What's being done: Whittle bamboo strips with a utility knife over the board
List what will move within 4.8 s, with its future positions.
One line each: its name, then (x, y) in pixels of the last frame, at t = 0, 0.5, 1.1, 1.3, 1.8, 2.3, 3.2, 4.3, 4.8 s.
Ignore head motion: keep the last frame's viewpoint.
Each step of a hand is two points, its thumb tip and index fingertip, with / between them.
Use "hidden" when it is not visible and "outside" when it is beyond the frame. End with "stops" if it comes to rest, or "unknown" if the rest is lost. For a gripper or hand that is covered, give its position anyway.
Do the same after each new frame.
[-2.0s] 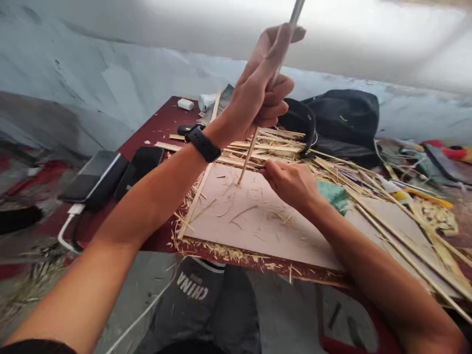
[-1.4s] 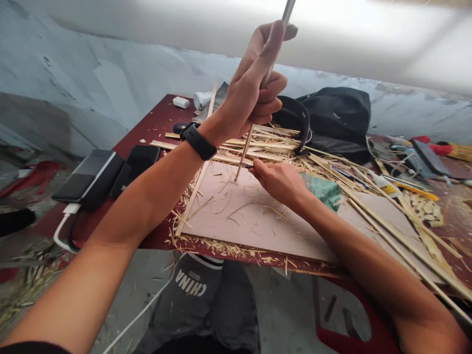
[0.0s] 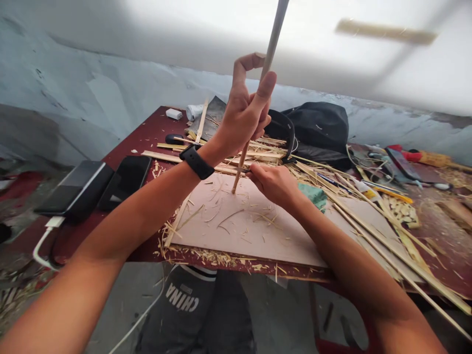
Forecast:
long bamboo strip: (258, 96) (254, 99) (251, 99) (243, 87) (244, 105) (247, 106) (253, 102) (245, 111) (244, 110)
small utility knife blade: (246, 172) (246, 175) (240, 177) (238, 184) (249, 171) (249, 170) (243, 176) (245, 174) (247, 174)
left hand: (280, 66)/(269, 73) (274, 56)/(267, 71) (259, 49)/(271, 74) (246, 45)/(261, 76) (266, 55)/(277, 63) (256, 57)/(261, 80) (267, 58)/(253, 50) (255, 48)/(256, 67) unknown
right hand: (247, 175)/(252, 178) (245, 177)/(251, 181) (240, 180)/(246, 181) (245, 186)/(249, 189) (250, 172)/(255, 177) (250, 173)/(256, 177) (242, 178)/(250, 182) (245, 174)/(253, 178) (245, 178)/(255, 182)

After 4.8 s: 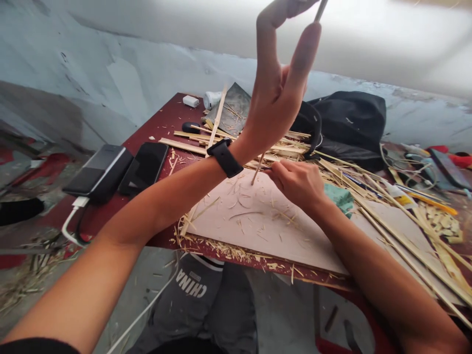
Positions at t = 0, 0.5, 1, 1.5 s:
long bamboo strip: (275, 93) (272, 93) (275, 83) (273, 98)
small utility knife blade: (265, 168) (266, 160) (259, 178) (266, 168)
right hand: (264, 172)/(274, 178) (267, 163)/(273, 171) (260, 181)/(270, 183) (266, 171)/(273, 179)

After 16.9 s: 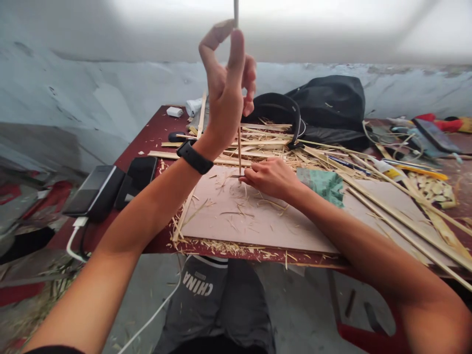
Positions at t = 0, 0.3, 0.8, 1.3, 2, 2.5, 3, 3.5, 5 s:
long bamboo strip: (238, 90) (235, 84) (243, 93) (242, 88) (225, 91) (230, 90) (232, 89) (216, 80) (228, 70)
small utility knife blade: (240, 176) (240, 177) (248, 163) (242, 169) (248, 168) (248, 160) (245, 162) (240, 189) (238, 148)
left hand: (240, 13)/(237, 33) (213, 19)/(213, 15) (239, 17)/(236, 21) (237, 20)/(241, 26) (213, 28)/(227, 44) (221, 9)/(242, 34) (221, 17)/(244, 41) outside/(215, 25) outside/(231, 29)
right hand: (241, 179)/(252, 178) (240, 181)/(251, 179) (245, 164)/(257, 167) (242, 171)/(253, 173) (247, 170)/(257, 172) (248, 160)/(255, 164) (244, 169)/(251, 171) (242, 187)/(253, 185) (236, 150)/(246, 155)

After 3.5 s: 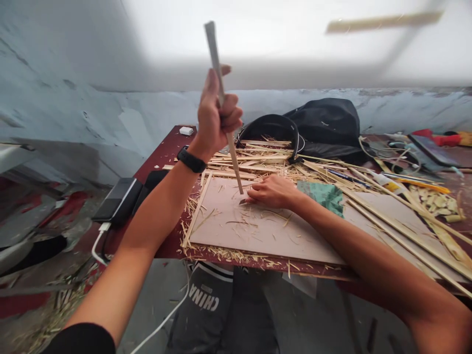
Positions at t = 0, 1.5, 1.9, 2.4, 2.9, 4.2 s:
long bamboo strip: (224, 112) (234, 105) (233, 110) (232, 108) (232, 110) (228, 113)
small utility knife blade: (244, 201) (242, 163) (245, 164) (241, 167) stops
left hand: (208, 55)/(225, 77) (238, 63)/(236, 80) (235, 63)/(234, 80) (234, 57)/(233, 68) (231, 57)/(231, 66) (225, 59)/(231, 80)
right hand: (246, 199)/(256, 196) (241, 165)/(250, 169) (245, 165)/(253, 169) (243, 167)/(249, 171) (242, 172)/(250, 173) (238, 173)/(247, 177)

